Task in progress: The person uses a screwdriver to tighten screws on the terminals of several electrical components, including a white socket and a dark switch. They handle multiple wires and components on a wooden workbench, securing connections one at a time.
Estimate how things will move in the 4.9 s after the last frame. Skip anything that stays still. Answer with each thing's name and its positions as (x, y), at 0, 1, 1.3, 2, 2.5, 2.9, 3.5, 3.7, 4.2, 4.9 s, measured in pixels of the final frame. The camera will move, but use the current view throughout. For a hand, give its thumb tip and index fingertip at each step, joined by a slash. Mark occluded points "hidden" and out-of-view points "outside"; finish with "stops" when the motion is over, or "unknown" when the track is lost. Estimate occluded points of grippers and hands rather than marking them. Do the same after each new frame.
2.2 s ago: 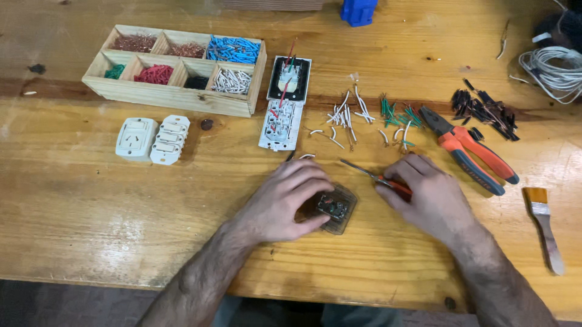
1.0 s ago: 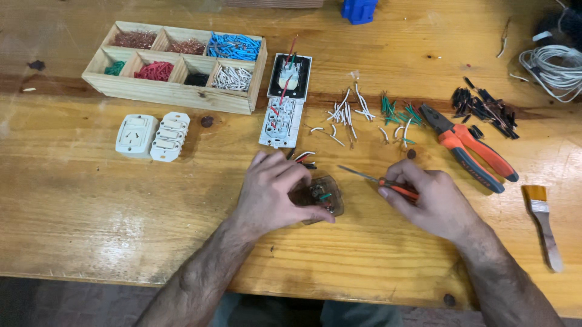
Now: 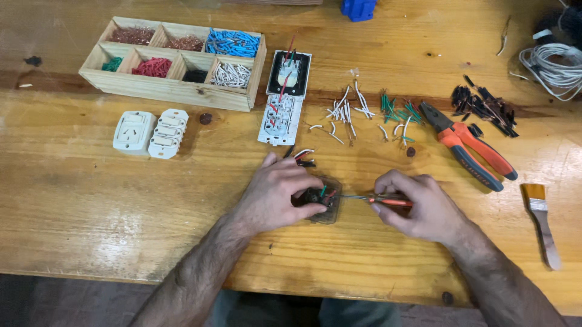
orange-handled screwdriver: (373, 199) (371, 199) (368, 198) (370, 202) (363, 200) (371, 201) (378, 184) (377, 181) (379, 180) (386, 177)
socket with dark translucent plate: (319, 199) (321, 199) (321, 199) (321, 199) (321, 199) (322, 199) (335, 200) (335, 200) (340, 201) (330, 182)
short green wire: (324, 190) (324, 192) (324, 192) (325, 191) (325, 191) (325, 191) (341, 192) (342, 191) (346, 190) (327, 180)
short red wire: (331, 194) (332, 195) (331, 194) (333, 195) (333, 194) (333, 194) (346, 199) (349, 198) (353, 198) (332, 187)
left hand: (325, 211)/(321, 188) (325, 209)/(322, 189) (326, 209)/(322, 191) (325, 210)/(322, 190) (326, 210)/(322, 190) (324, 211)/(322, 191) (336, 207)/(337, 188) (338, 207)/(333, 191) (341, 208)/(342, 190) (326, 192)/(328, 172)
right hand: (377, 211)/(375, 195) (363, 207)/(368, 198) (362, 206)/(373, 197) (362, 209)/(373, 202) (368, 198)/(377, 204) (358, 207)/(371, 200) (348, 194)/(344, 174) (344, 189)/(341, 185) (350, 184)/(348, 182) (381, 178)/(380, 186)

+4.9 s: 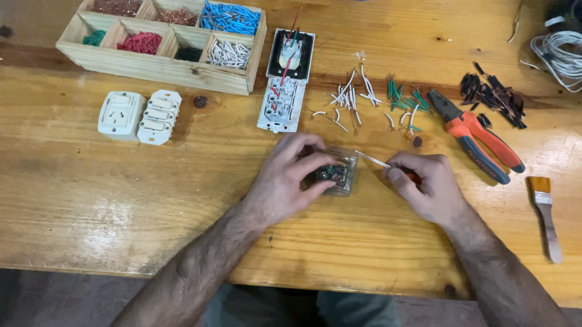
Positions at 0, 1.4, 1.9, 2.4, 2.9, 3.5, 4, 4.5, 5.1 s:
orange-handled screwdriver: (393, 168) (383, 185) (385, 185) (385, 186) (382, 186) (383, 188) (384, 186) (390, 175) (387, 176)
socket with dark translucent plate: (335, 173) (334, 175) (337, 175) (337, 176) (336, 176) (336, 177) (336, 177) (336, 175) (341, 194)
short green wire: (331, 171) hidden hidden hidden hidden hidden hidden hidden (349, 187)
short red wire: (336, 178) (337, 188) (341, 190) (340, 189) (341, 191) (340, 190) (340, 191) (346, 182) (354, 195)
left hand: (330, 183)/(333, 162) (334, 187)/(338, 174) (336, 188)/(341, 175) (336, 187)/(341, 175) (335, 189)/(341, 175) (335, 190)/(340, 176) (335, 190)/(341, 176) (339, 186)/(344, 168) (346, 198)/(352, 184)
right hand: (388, 170)/(386, 177) (370, 191)/(378, 182) (373, 192)/(386, 185) (373, 191)/(385, 187) (373, 191)/(384, 190) (371, 195)/(384, 188) (373, 193)/(384, 186) (381, 182)/(390, 171) (351, 188)/(352, 183)

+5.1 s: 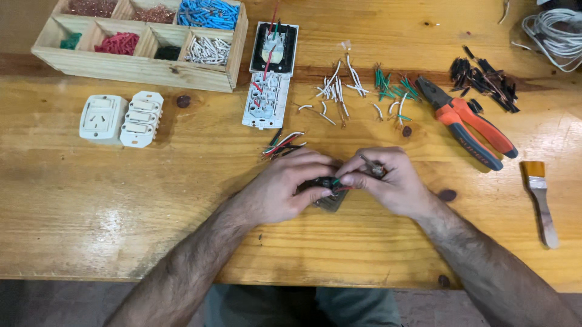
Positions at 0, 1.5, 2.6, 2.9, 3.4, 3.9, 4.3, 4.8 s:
orange-handled screwdriver: (374, 168) (370, 184) (363, 187) (362, 186) (367, 185) (357, 184) (364, 181) (366, 185)
socket with dark translucent plate: (327, 189) (318, 163) (317, 170) stops
short green wire: (336, 182) (317, 157) (317, 162) (318, 162) (321, 166) stops
short red wire: (341, 189) (318, 170) (322, 170) (323, 170) (326, 174) (326, 174) (328, 176) (328, 179)
left hand: (333, 192)/(338, 179) (311, 165)/(325, 147) (317, 173)/(324, 156) (315, 171)/(324, 153) (318, 177)/(327, 160) stops
right hand: (339, 182)/(339, 177) (370, 193)/(370, 183) (367, 186)/(365, 185) (359, 186)/(367, 184) (357, 189)/(363, 183) (364, 181)/(363, 188) (359, 186)/(365, 181) (354, 184)/(364, 179)

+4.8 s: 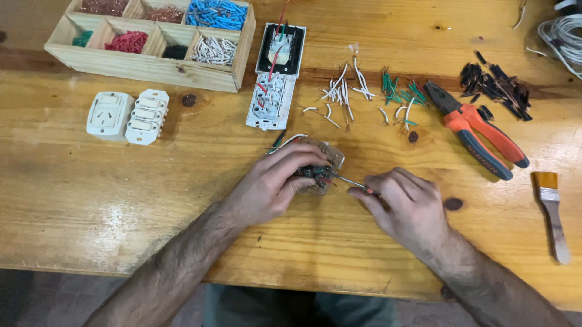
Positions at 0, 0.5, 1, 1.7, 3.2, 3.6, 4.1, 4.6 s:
orange-handled screwdriver: (367, 189) (369, 188) (368, 182) (370, 153) (367, 127) (355, 137) (358, 139) (357, 142)
socket with dark translucent plate: (321, 170) (320, 168) (320, 166) (322, 183) stops
short green wire: (323, 171) (322, 171) (322, 170) (335, 170) (330, 148) (323, 144) (320, 146) (318, 147)
left hand: (316, 179)/(327, 162) (315, 178)/(325, 163) (316, 177)/(327, 160) (328, 182)/(337, 166) (325, 160)/(314, 155) (311, 147)/(311, 140) (310, 146)/(308, 148) (311, 152)/(307, 135)
right hand: (355, 188)/(366, 184) (359, 194)/(370, 186) (360, 188)/(370, 179) (346, 170)/(344, 158) (338, 142)/(337, 134) (334, 151)/(334, 146) (330, 155)/(333, 145) (328, 150)/(331, 143)

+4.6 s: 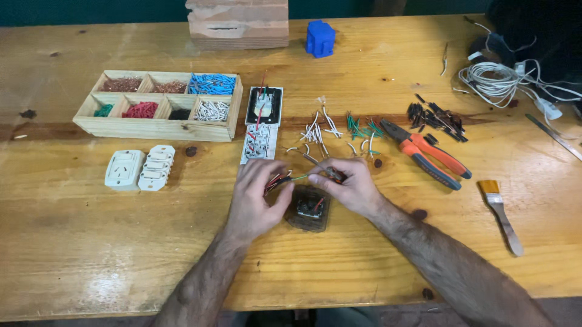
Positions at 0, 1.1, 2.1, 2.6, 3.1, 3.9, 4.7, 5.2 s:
orange-handled screwdriver: (329, 171) (342, 175) (337, 186) (339, 187) (337, 188) (335, 192) stops
socket with dark translucent plate: (309, 208) (310, 208) (282, 179) stops
short red wire: (317, 204) (317, 204) (294, 189) (295, 189) (295, 190) (293, 192) stops
left hand: (293, 182)/(288, 168) (313, 226)/(310, 196) (290, 191)/(287, 173) (290, 191)/(286, 173) (289, 191)/(285, 172) (290, 194)/(287, 175) stops
right hand: (307, 179)/(309, 174) (342, 173)/(348, 191) (337, 194)/(339, 185) (334, 192)/(339, 183) (329, 195)/(338, 184) (335, 183)/(342, 199) (329, 199)/(335, 191) (329, 201)/(334, 194)

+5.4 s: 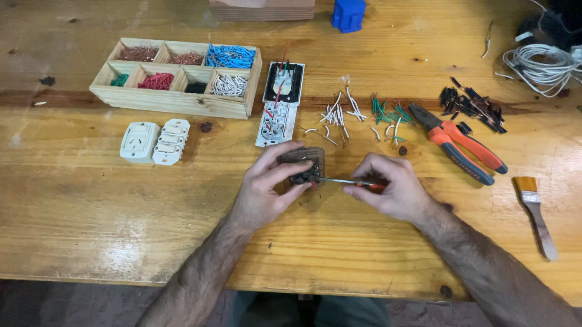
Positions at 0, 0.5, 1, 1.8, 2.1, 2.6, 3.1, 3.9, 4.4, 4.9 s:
orange-handled screwdriver: (356, 183) (361, 182) (365, 167) (363, 164) (366, 164) (363, 166) (360, 164) (359, 164) (354, 171) (351, 177)
socket with dark translucent plate: (303, 169) (318, 188) (328, 198) (328, 195) (328, 195) (328, 195) (328, 195) (328, 197) (308, 189) (322, 194)
short red wire: (315, 185) (326, 184) (337, 182) (328, 173) (331, 172) hidden hidden hidden hidden hidden
left hand: (311, 182)/(311, 164) (328, 195)/(326, 175) (337, 195)/(331, 179) (320, 173)/(316, 176) (326, 177)/(323, 167) (304, 165)/(303, 162) (290, 162)/(287, 156) (327, 205)/(328, 186) (300, 182)/(317, 176) (313, 169)/(330, 174)
right hand: (346, 189)/(354, 181) (333, 198)/(334, 177) (337, 172)/(336, 171) (339, 181)/(341, 174) (341, 178)/(344, 170) (342, 177)/(342, 171) (344, 173)/(345, 169) (347, 172)/(346, 166) (349, 178)/(348, 166) (338, 199)/(333, 164)

